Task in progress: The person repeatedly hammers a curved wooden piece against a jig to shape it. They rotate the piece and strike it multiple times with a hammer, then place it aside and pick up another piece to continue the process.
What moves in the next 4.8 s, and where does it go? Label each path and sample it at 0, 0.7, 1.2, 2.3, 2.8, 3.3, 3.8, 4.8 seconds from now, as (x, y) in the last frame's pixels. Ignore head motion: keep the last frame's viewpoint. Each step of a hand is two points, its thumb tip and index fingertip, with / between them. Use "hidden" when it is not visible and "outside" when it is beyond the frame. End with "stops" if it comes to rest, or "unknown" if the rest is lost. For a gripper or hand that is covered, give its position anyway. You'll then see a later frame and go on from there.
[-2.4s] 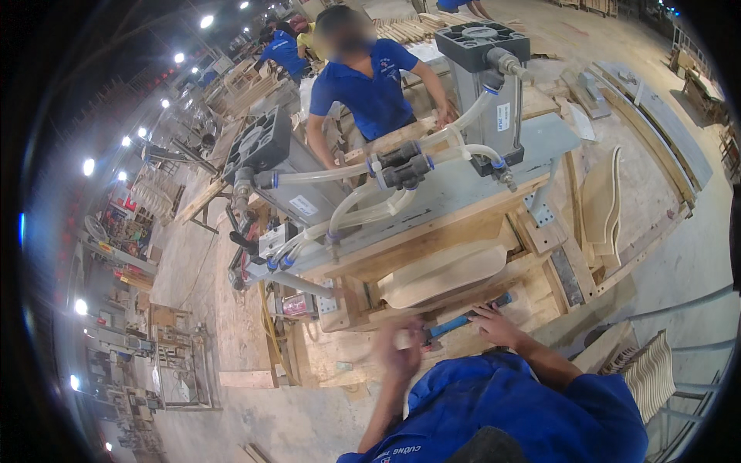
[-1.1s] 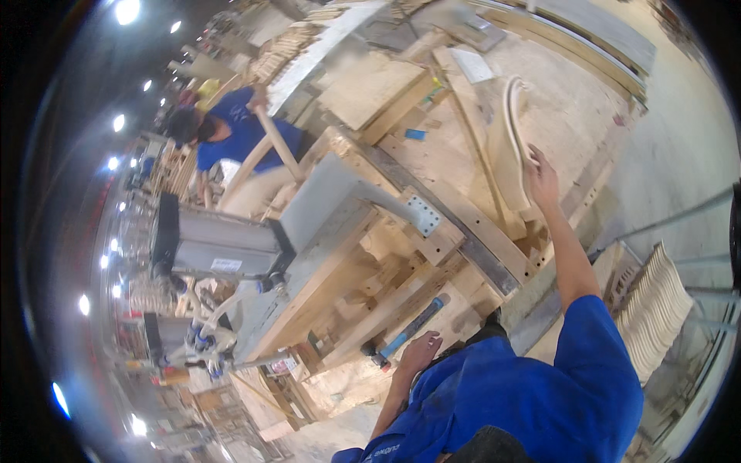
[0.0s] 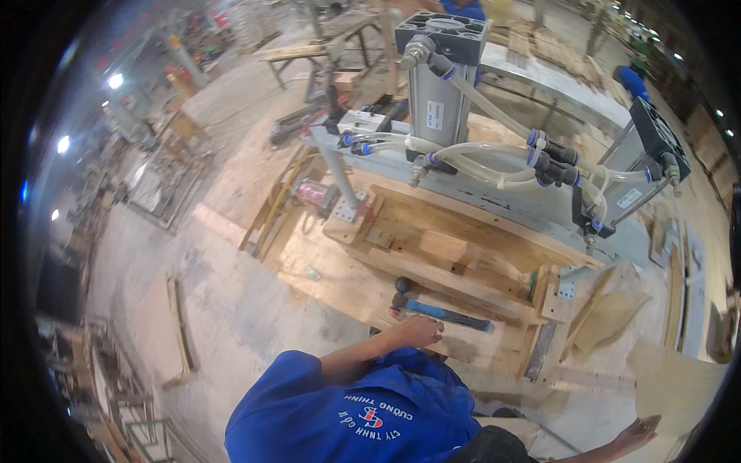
curved plywood chair-back panel: (674, 388) (486, 334) (455, 313) (461, 316) (467, 319) (468, 320) (467, 319) (359, 292)
left hand: (440, 338)/(441, 328) (407, 325)/(424, 302) (401, 320)/(405, 312) (395, 322)/(400, 316) (397, 322)/(406, 307) (396, 323)/(402, 312) (391, 323)/(390, 317) (406, 319)/(419, 316)
right hand: (661, 425)/(665, 422) (550, 405)/(559, 392) (483, 333)/(487, 325) (476, 313)/(463, 315) (478, 312)/(463, 315) (479, 311)/(461, 313) (476, 309)/(467, 314) (467, 326)/(459, 326)

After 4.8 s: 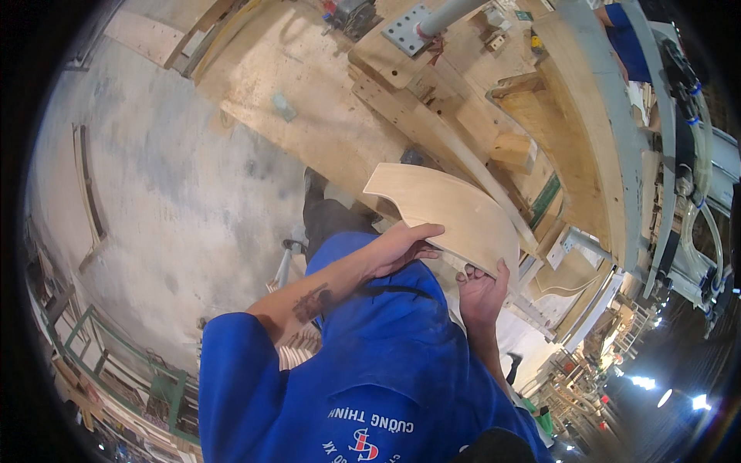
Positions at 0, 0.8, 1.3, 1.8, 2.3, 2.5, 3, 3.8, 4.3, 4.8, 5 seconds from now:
curved plywood chair-back panel: (452, 214) (450, 208) (455, 209) (447, 206) (431, 205) (429, 203) (432, 202) (437, 208) (430, 208) stops
left hand: (442, 227)/(446, 219) (423, 200)/(424, 201) (423, 188)/(421, 188) (416, 188)/(424, 194) (417, 208)/(427, 210) (417, 207)/(424, 207) (423, 203)/(430, 202) (419, 200)/(424, 200) (412, 203)/(418, 201) (413, 214)/(413, 207) (415, 210)/(418, 213)
right hand: (505, 258)/(490, 249) (473, 228)/(455, 230) (477, 224)/(450, 220) (470, 229)/(445, 227) (463, 249)/(441, 244) (468, 255)/(448, 249) (473, 251)/(453, 243) (469, 252)/(455, 241) (460, 256)/(445, 249) (468, 259)/(447, 254) (466, 258)/(449, 253)

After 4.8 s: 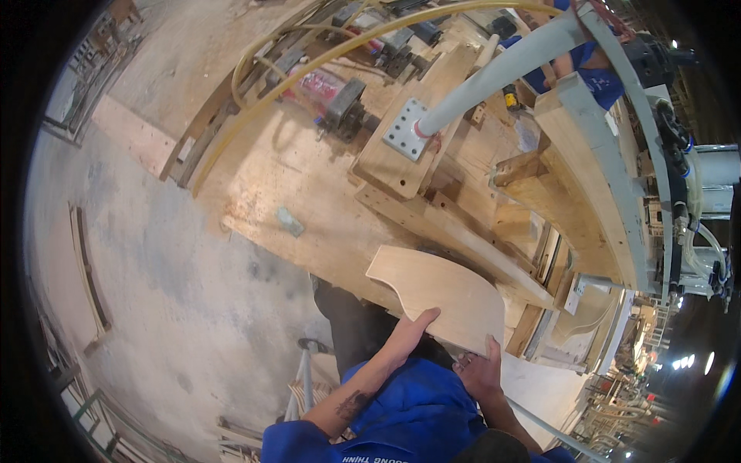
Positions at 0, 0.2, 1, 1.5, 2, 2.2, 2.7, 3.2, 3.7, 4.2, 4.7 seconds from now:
curved plywood chair-back panel: (446, 294) (445, 294) (458, 300) (478, 304) (457, 293) (449, 287) (464, 295) (456, 290) (452, 284) stops
left hand: (436, 309)/(431, 299) (438, 305)/(439, 305) (469, 213)/(457, 215) (444, 309)/(417, 319) (464, 318)/(464, 323) (470, 309)/(475, 311) (447, 298)/(449, 300) (451, 298)/(458, 298) (465, 297)/(470, 298) (456, 300)/(463, 303) (463, 307)/(465, 303)
right hand: (493, 335)/(472, 335) (492, 335)/(474, 333) (489, 324)/(474, 320) (490, 318)/(477, 313) (500, 318)/(481, 316) (509, 320)/(490, 318) (500, 320)/(476, 315) (505, 323)/(486, 320) (511, 317)/(499, 314) (503, 322)/(491, 316) (509, 320)/(496, 312)

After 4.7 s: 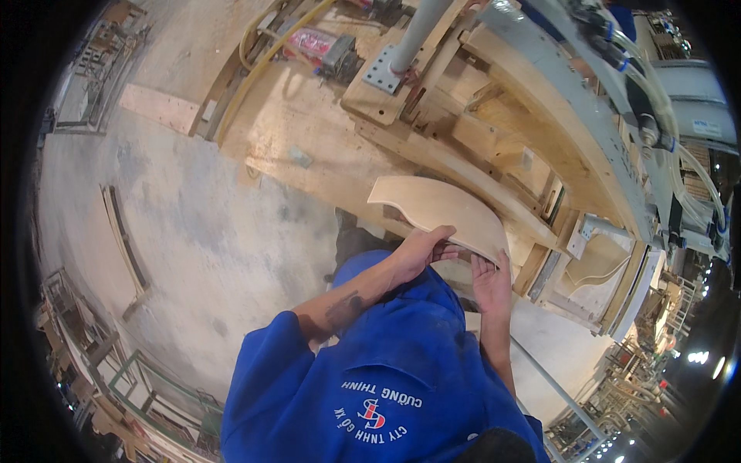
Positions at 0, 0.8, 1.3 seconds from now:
curved plywood chair-back panel: (445, 212) (444, 211) (498, 195)
left hand: (452, 229)/(457, 227) (454, 226)/(460, 225) (479, 220)/(477, 210)
right hand: (504, 250)/(494, 243) (507, 250)/(495, 243) (547, 251)/(543, 236)

